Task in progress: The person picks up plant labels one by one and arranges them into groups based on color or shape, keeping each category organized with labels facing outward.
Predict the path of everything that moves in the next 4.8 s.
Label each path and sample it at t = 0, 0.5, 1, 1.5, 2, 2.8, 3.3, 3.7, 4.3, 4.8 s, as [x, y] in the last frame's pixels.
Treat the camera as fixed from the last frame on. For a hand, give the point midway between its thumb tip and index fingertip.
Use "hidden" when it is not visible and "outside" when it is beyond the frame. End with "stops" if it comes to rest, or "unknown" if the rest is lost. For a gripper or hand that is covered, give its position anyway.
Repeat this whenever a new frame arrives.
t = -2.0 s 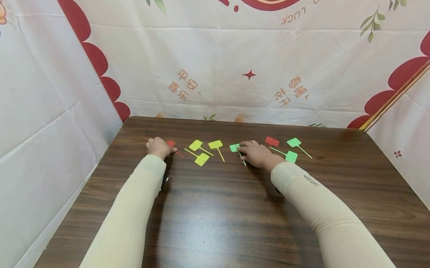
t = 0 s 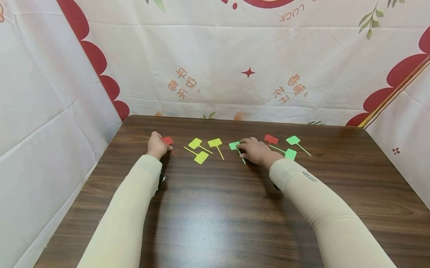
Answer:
red plant label: [167, 141] [167, 140] [168, 138] [167, 140] [169, 145] [171, 157] [167, 165] [166, 170] [166, 173] [167, 173]
left hand: [174, 143] [174, 142] [174, 141] [173, 142] [175, 147] [177, 159] [174, 167] [172, 172] [172, 175] [173, 175]

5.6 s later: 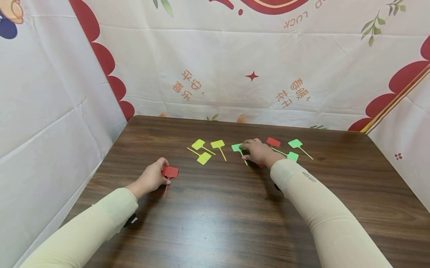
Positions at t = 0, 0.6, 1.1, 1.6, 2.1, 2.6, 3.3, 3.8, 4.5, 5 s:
left hand: [176, 174] [176, 175] [175, 175] [175, 175] [175, 175] [176, 176] [176, 175] [175, 175] [177, 182] [177, 183]

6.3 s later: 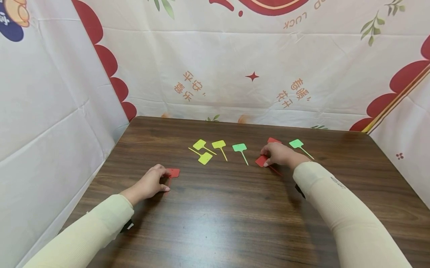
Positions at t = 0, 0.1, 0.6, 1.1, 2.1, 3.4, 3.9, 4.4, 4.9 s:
red plant label: [262, 161] [262, 161] [260, 160] [261, 159] [262, 155] [261, 152] [257, 148] [247, 145] [235, 147]
right hand: [269, 159] [269, 159] [268, 160] [268, 159] [270, 155] [267, 153] [262, 148] [253, 145] [241, 147]

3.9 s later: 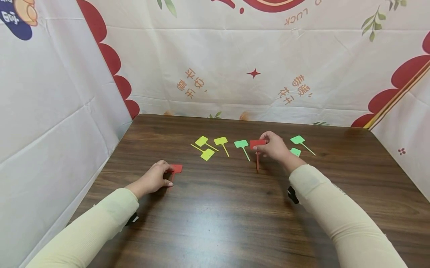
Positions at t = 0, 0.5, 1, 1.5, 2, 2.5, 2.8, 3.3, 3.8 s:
red plant label: [258, 144] [248, 141] [237, 143] [227, 146] [217, 149] [207, 152] [203, 154] [196, 157] [193, 160]
right hand: [264, 144] [254, 141] [242, 143] [232, 146] [222, 149] [213, 152] [208, 155] [202, 158] [198, 161]

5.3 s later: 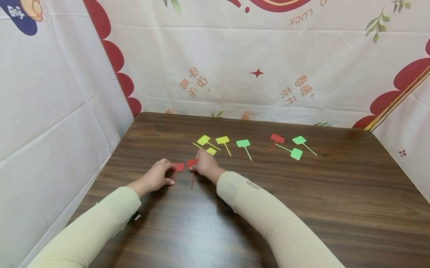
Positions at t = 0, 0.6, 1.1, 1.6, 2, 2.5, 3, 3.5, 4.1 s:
right hand: [200, 166] [200, 167] [200, 168] [198, 169] [198, 169] [197, 169] [196, 169] [202, 159] [216, 150]

